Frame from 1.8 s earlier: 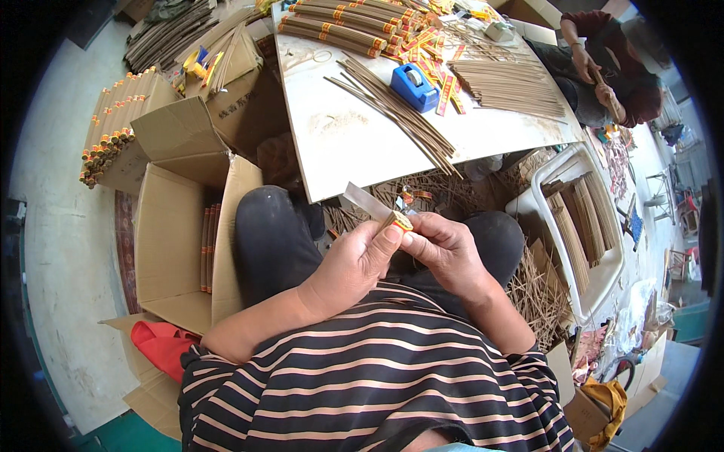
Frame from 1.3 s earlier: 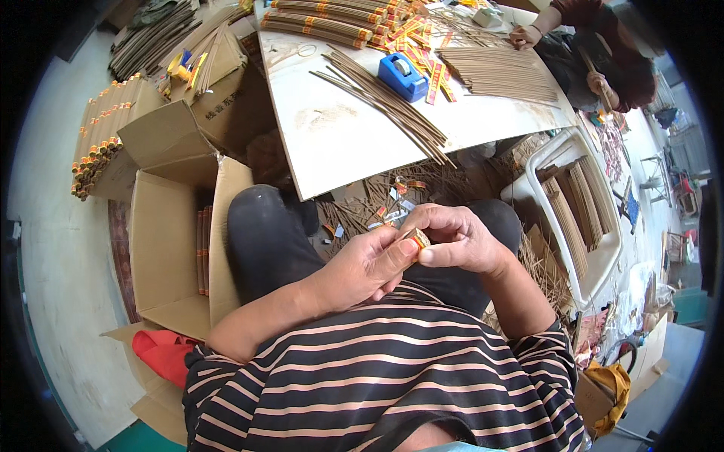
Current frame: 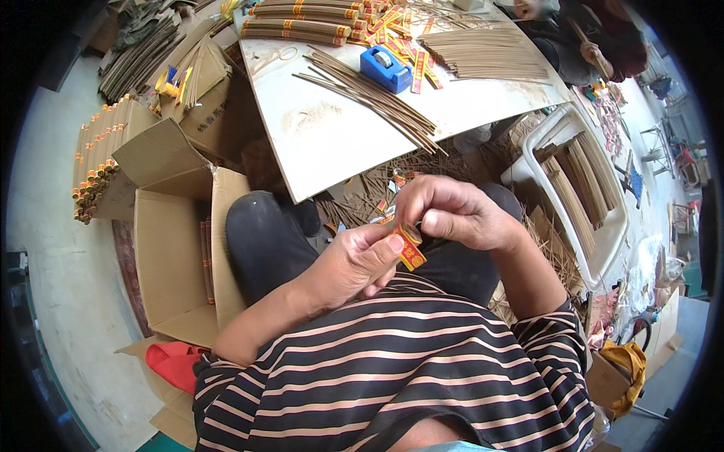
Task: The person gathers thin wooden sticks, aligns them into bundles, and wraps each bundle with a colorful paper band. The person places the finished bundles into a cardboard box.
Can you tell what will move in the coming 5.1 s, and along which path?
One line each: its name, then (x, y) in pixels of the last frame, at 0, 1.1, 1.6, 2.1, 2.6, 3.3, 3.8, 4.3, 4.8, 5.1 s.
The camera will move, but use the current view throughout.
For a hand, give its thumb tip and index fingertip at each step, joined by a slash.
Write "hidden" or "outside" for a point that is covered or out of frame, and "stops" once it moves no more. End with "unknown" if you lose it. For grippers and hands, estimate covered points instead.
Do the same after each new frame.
banded bundle of wooden sticks: (400, 240) (374, 239) (349, 264) (351, 255) (327, 231) (325, 224) (324, 220) (323, 224) (319, 232) (311, 240)
red and yellow paper band: (409, 247) (386, 217) (380, 203) (384, 208) (358, 178) (357, 173) (356, 170) (354, 170) (348, 174) (340, 173)
left hand: (397, 233)/(408, 254) (373, 213)/(390, 235) (367, 205)/(388, 214) (376, 211)/(384, 235) (354, 173)/(364, 198) (350, 169)/(361, 195) (347, 165)/(360, 191) (346, 164)/(359, 191) (341, 169)/(354, 193) (340, 172)/(349, 194)
right hand: (422, 236)/(417, 234) (385, 236)/(401, 226) (379, 225)/(382, 198) (384, 234)/(398, 207) (412, 73)/(414, 73) (411, 76)/(412, 78) (413, 84)/(414, 86) (409, 84)/(411, 89) (410, 83)/(410, 88) (405, 100)/(405, 105)

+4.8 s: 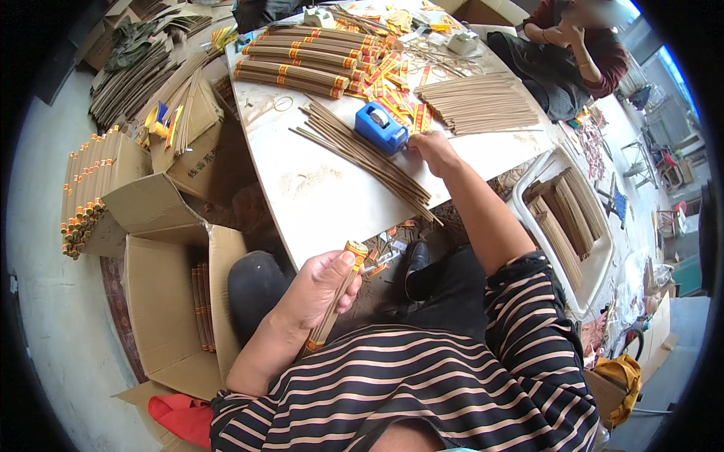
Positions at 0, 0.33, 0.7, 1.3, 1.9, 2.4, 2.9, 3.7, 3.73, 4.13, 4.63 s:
banded bundle of wooden sticks: (329, 313) (322, 320) (328, 330) (332, 326) (339, 318) (330, 337) (326, 336) (332, 335) (332, 335) (336, 328) (345, 330)
red and yellow paper band: (355, 254) (347, 253) (354, 263) (360, 265) (365, 269) (359, 266) (354, 266) (360, 272) (362, 271) (365, 275) (373, 285)
left hand: (350, 251)/(362, 272) (348, 255)/(356, 272) (370, 273)/(368, 277) (374, 278)/(371, 274) (379, 286)/(375, 281) (358, 269)/(370, 284) (349, 264)/(361, 282) (346, 265)/(365, 276) (347, 265)/(366, 275) (348, 263)/(374, 280) (354, 268)/(385, 302)
right hand: (407, 138)/(407, 142) (412, 174)/(410, 178) (372, 287)/(380, 282) (370, 280)/(378, 271) (378, 280)/(391, 268) (377, 278)/(389, 265) (369, 285)/(374, 282) (371, 285)/(381, 282) (371, 285)/(381, 282) (372, 288)/(383, 278) (380, 303)/(370, 277)

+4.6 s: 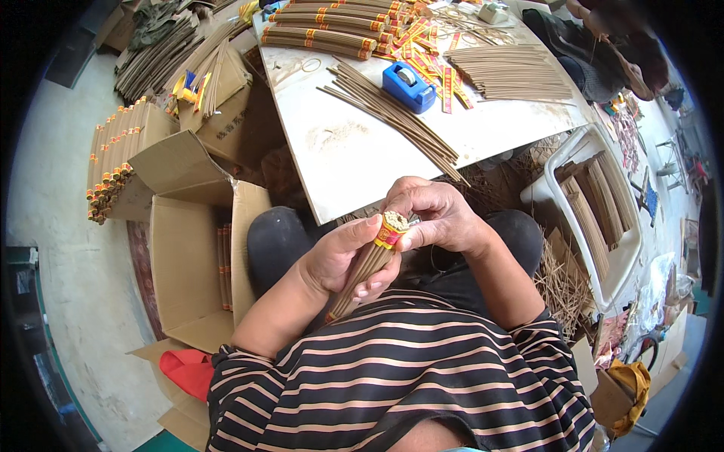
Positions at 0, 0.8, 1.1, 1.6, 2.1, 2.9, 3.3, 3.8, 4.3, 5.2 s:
banded bundle of wooden sticks: (358, 278) (361, 289) (336, 293) (312, 181) (308, 191) (274, 206) (133, 236) (242, 261) (253, 259) hidden
red and yellow paper band: (390, 232) (392, 235) (358, 195) (238, 144) (172, 120) (169, 148) hidden hidden hidden hidden
left hand: (371, 212)/(402, 250) (372, 213)/(406, 249) (328, 178)/(386, 185) (227, 68)/(228, 88) (206, 92)/(204, 111) (242, 182)/(264, 181) (140, 222)/(142, 221) (247, 260)/(240, 254) (262, 261)/(258, 257) (170, 182)/(175, 178)
right hand: (396, 251)/(389, 225) (402, 242)/(389, 221) (415, 229)/(382, 187) (358, 239)/(375, 230) (402, 217)/(369, 247) (344, 287)/(347, 267) (388, 226)/(384, 221) (385, 202)/(392, 200) (379, 199)/(388, 200) (421, 195)/(421, 195)

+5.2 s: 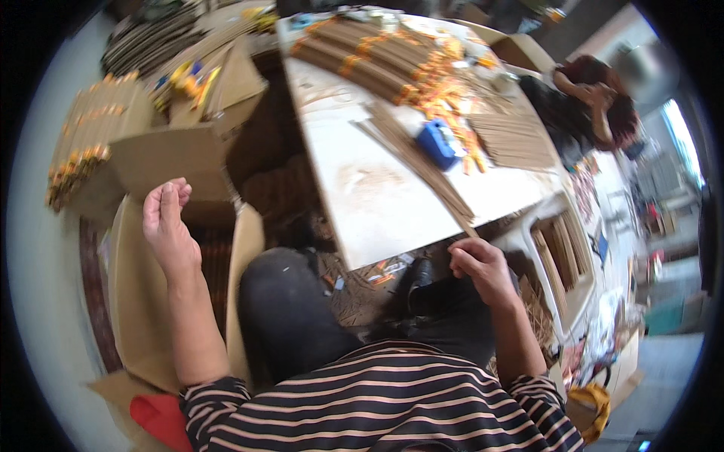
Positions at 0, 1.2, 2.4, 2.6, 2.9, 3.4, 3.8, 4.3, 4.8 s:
bunch of loose wooden sticks: hidden (512, 130) (542, 130) (560, 114) (548, 115) (499, 157) (488, 156) (430, 149) (388, 197)
left hand: (172, 186)/(177, 182) (373, 153)/(375, 155) (383, 156)/(384, 159) (385, 153)/(387, 157) (454, 183)/(442, 133) (468, 200)/(469, 159) (479, 193)/(480, 157) (459, 157)/(454, 150) (391, 146)/(383, 151)
right hand: (455, 252)/(451, 251) (512, 154)/(504, 144) (531, 127)/(533, 122) (548, 94)/(552, 95) (530, 102)/(533, 97) (465, 150)/(477, 143) (478, 137)/(490, 135) (452, 180)/(438, 140) (399, 269)/(403, 266)

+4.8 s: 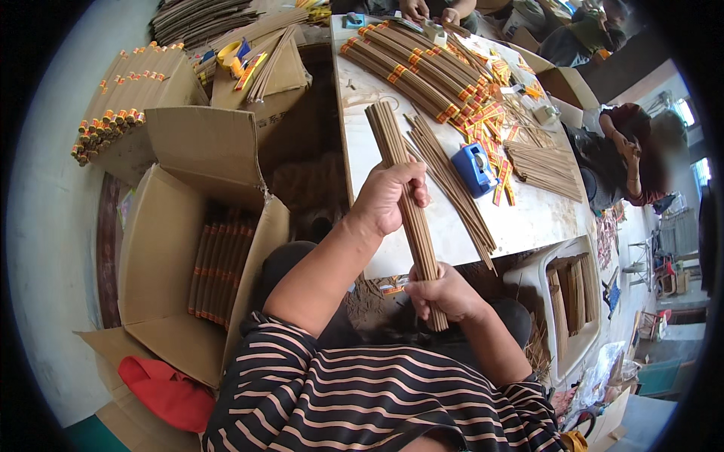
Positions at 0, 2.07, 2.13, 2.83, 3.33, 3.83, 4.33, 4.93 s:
bunch of loose wooden sticks: (412, 215) (386, 202) (386, 202) (390, 205) (404, 221) (415, 236) (414, 226) (418, 228)
left hand: (422, 164)/(414, 167) (391, 170)/(389, 181) (391, 170)/(390, 181) (362, 146)/(362, 166) (389, 162)/(381, 180) (413, 179)/(418, 181) (424, 200)/(425, 181) (427, 209)/(431, 181)
right hand: (409, 287)/(414, 285) (425, 267)/(433, 259) (424, 266)/(433, 259) (531, 332)/(536, 324) (556, 322)/(565, 304) (419, 301)/(415, 293) (415, 295)/(421, 286) (418, 304)/(420, 293)

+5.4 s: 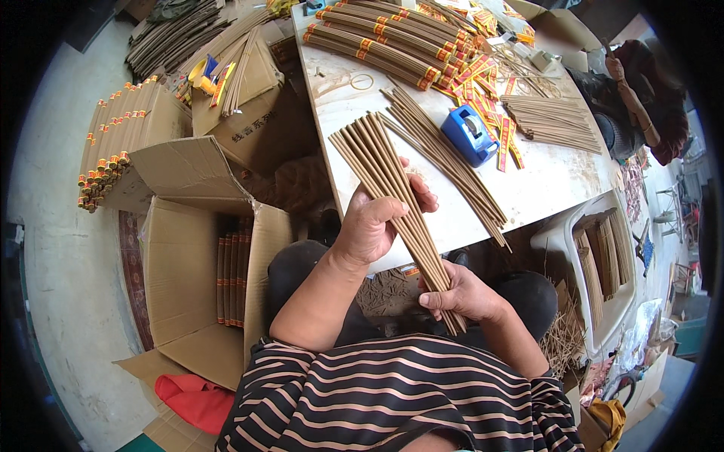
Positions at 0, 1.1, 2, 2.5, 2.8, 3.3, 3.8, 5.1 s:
left hand: (402, 205)/(411, 160) (392, 206)/(409, 161) (397, 190)/(397, 163) (390, 185)/(392, 159) (403, 184)/(406, 156) (399, 200)/(408, 158) (392, 206)/(403, 164) (395, 179)/(406, 162)
right hand: (418, 299)/(422, 283) (445, 261)/(418, 281) (441, 263)/(417, 266) (447, 261)/(418, 262) (425, 288)/(415, 273) (438, 279)/(414, 274) (442, 275)/(415, 275) (421, 286)/(408, 273)

